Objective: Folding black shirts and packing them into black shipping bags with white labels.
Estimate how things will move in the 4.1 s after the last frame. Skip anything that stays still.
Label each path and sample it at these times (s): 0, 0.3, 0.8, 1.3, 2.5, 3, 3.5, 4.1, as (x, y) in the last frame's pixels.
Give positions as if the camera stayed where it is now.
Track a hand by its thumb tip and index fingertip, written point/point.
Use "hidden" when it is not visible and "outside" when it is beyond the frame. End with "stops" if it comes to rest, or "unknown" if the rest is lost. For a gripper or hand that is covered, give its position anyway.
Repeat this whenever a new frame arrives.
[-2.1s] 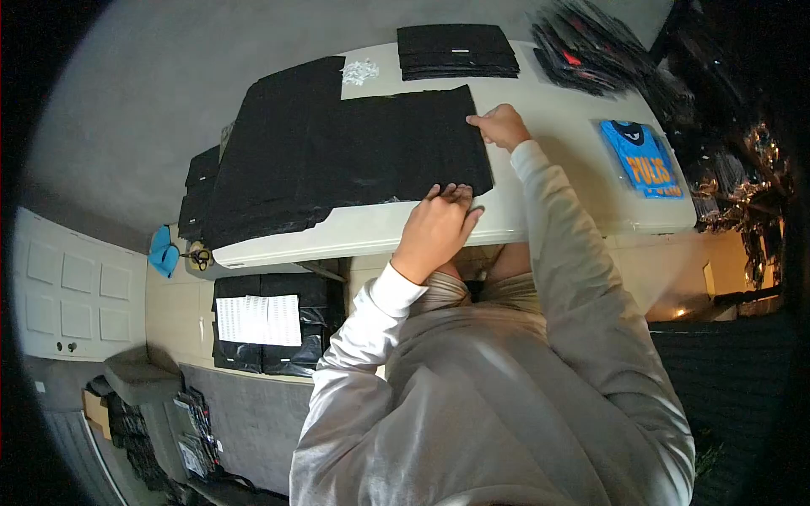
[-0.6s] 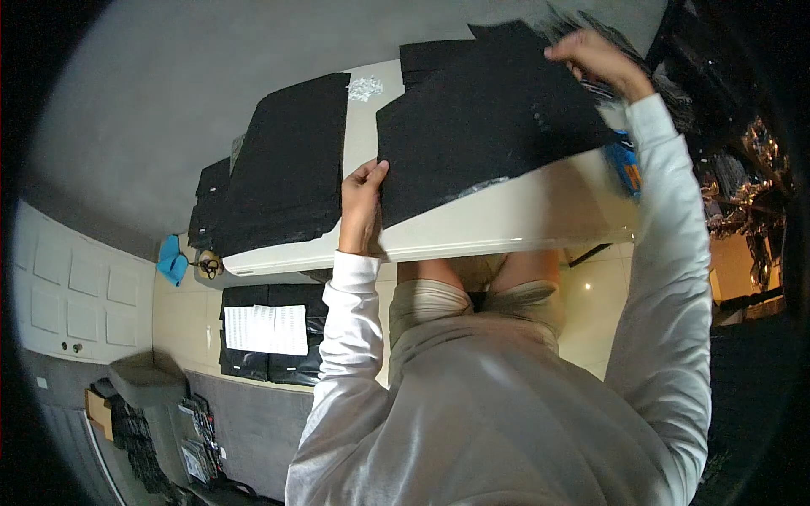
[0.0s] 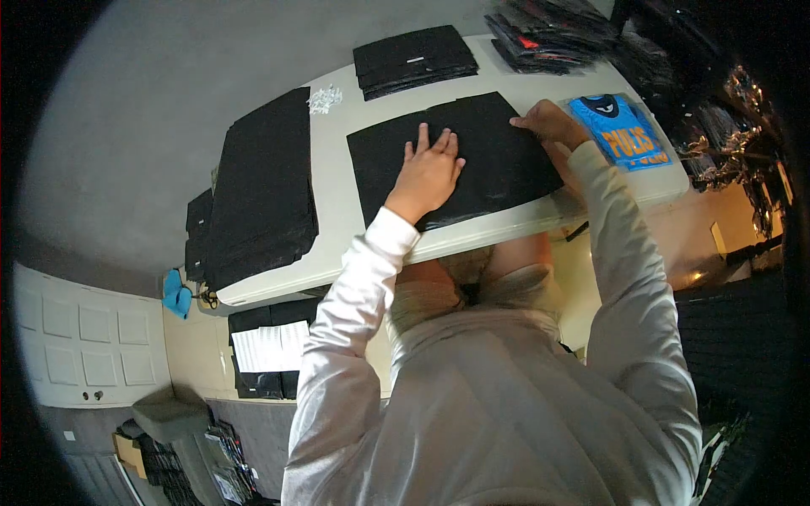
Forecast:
black plastic bag: (456, 158) (452, 155) (425, 161) (408, 189) (426, 152) stops
left hand: (457, 161)/(449, 137) (461, 163)/(456, 140) (420, 187)/(417, 183) (373, 211)/(365, 198) (365, 202)/(347, 185) (359, 187)/(369, 174) (354, 197)/(371, 182) (393, 206)/(399, 185)
right hand: (514, 122)/(527, 129) (515, 128)/(530, 129) (452, 107)/(460, 97) (378, 151)/(374, 147) (492, 160)/(496, 156) (491, 161)/(491, 156) (503, 167)/(496, 159) (450, 197)/(459, 172)

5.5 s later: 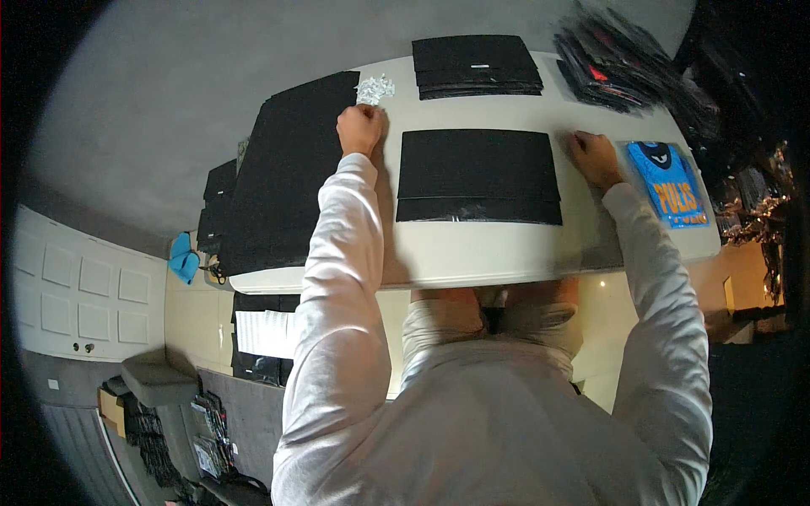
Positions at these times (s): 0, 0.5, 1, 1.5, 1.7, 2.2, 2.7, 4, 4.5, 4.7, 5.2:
small white label: hidden hidden (416, 103) (490, 182) (485, 190) (484, 194) (482, 193) (477, 195) (474, 189) stops
left hand: (379, 108)/(373, 108) (393, 94)/(382, 95) (423, 101)/(421, 100) (476, 186)/(481, 180) (472, 197)/(479, 191) (470, 197)/(481, 192) (464, 197)/(477, 193) (466, 197)/(483, 193) (439, 153)/(453, 146) (432, 137)/(446, 128) (441, 258)/(446, 254)
right hand: (569, 137)/(575, 140) (570, 143)/(572, 142) (571, 138)/(574, 134) (572, 136)/(573, 133) (571, 136)/(573, 132) (570, 134)/(573, 132) (571, 135)/(572, 134) (571, 134)/(574, 137) (584, 158)/(576, 177) (532, 297)/(531, 326) (522, 274)/(513, 302)

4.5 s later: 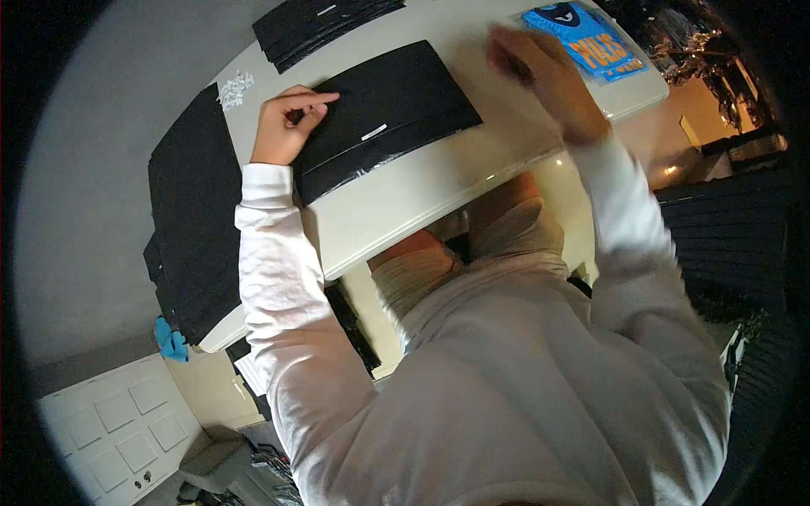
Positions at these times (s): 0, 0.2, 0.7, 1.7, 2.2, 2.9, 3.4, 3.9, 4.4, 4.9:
left hand: (325, 111)/(336, 97) (310, 99)/(320, 83) (370, 221)/(374, 214) (459, 213)/(465, 219) (457, 203)/(467, 217) (462, 200)/(470, 214) (480, 213)/(477, 205) (492, 182)/(474, 178) (484, 182)/(474, 183) (418, 207)/(404, 210)
right hand: (485, 43)/(485, 68) (491, 219)/(504, 249) (472, 195)/(474, 228) (485, 189)/(479, 227) (486, 185)/(481, 222) (485, 184)/(480, 220) (482, 188)/(475, 209) (478, 187)/(474, 213) (473, 202)/(480, 225) (444, 235)/(448, 207)

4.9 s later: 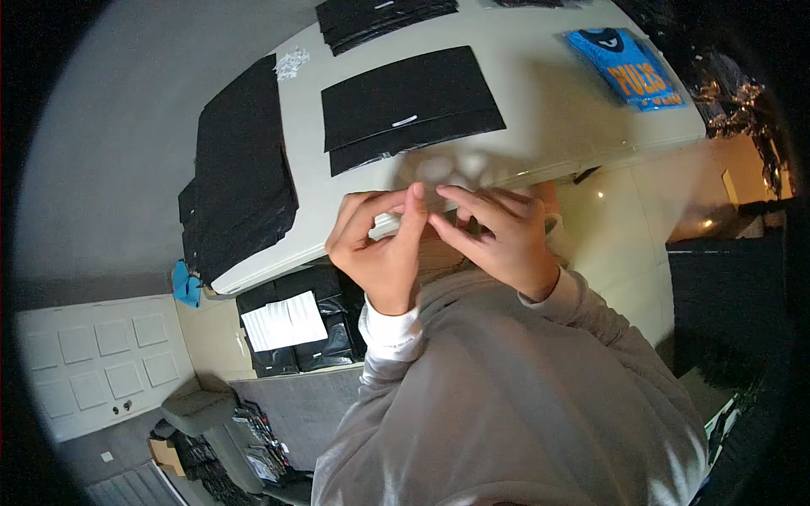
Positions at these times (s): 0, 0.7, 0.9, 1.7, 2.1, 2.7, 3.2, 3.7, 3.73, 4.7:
piece of clear tape: (429, 199) (411, 186) (417, 186) (406, 124) (408, 118) (408, 120) (408, 123) stops
left hand: (419, 189)/(405, 190) (375, 196)/(383, 186) (373, 171)/(397, 158) (402, 107)/(399, 107) (399, 95)/(399, 112) (407, 115)/(404, 116) (408, 118)/(404, 117) (409, 121)/(402, 120) (410, 122)/(402, 120) (405, 136)/(400, 124)
right hand: (440, 220)/(446, 195) (435, 198)/(435, 191) (434, 200)/(425, 197) (426, 150)/(415, 135) (429, 152)/(412, 128) (427, 153)/(414, 129) (423, 155)/(414, 134) (419, 156)/(413, 135) (419, 155)/(413, 136) (431, 158)/(434, 129)

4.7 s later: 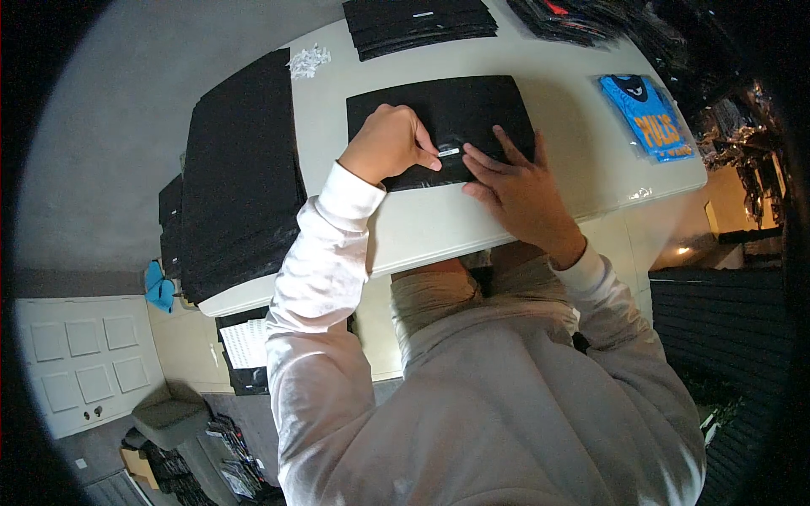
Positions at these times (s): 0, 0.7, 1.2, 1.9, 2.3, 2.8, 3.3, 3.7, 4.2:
black plastic bag: (443, 130) (441, 134) (442, 134) (450, 126) (457, 125) (472, 101) (417, 2) stops
small white label: (448, 152) (448, 152) (448, 152) (451, 153) (466, 144) (481, 103) (422, 8) stops
left hand: (435, 164)/(431, 149) (413, 167)/(409, 149) (368, 187)/(355, 168) (446, 188)/(437, 179) (457, 170)/(445, 165) (349, 64)/(349, 81) (368, 91)/(355, 94) (368, 96)/(354, 98) (367, 99)/(354, 100)
right hand: (465, 193)/(469, 161) (520, 177)/(533, 155) (520, 185)/(538, 158) (508, 223)/(504, 217) (495, 185)/(460, 189) (488, 121)/(478, 110) (450, 20)/(444, 24) (440, 20)/(436, 24) (448, 17)/(444, 23)

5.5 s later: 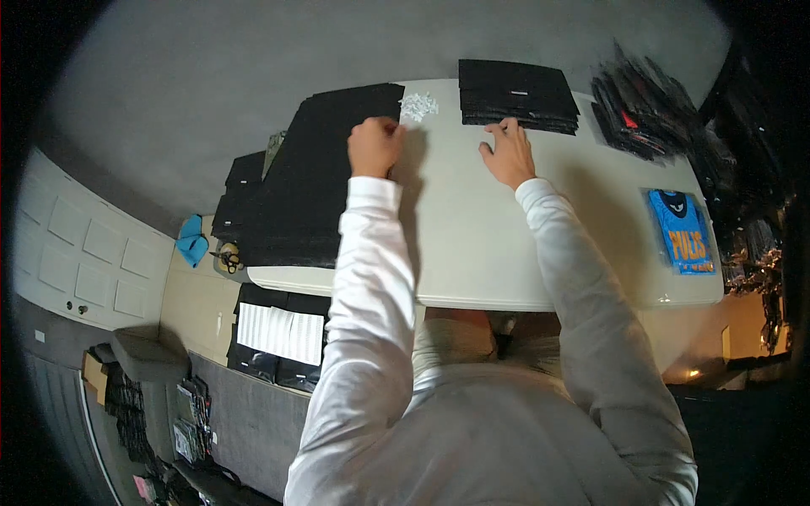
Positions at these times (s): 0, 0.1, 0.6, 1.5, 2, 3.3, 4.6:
black plastic bag: (320, 171) (320, 171) (329, 172) (345, 175) (423, 235) (416, 208) (399, 187)
left hand: (407, 130)/(397, 129) (379, 143)/(368, 138) (348, 166)/(344, 152) (329, 131)/(324, 128) (400, 198)/(397, 180) (277, 53)/(266, 13) (286, 221)/(296, 212)
right hand: (484, 142)/(487, 131) (486, 143)/(489, 133) (484, 143)/(484, 135) (445, 147)/(446, 148) (407, 97)/(417, 114) (514, 186)/(516, 164) (513, 238)/(498, 225)

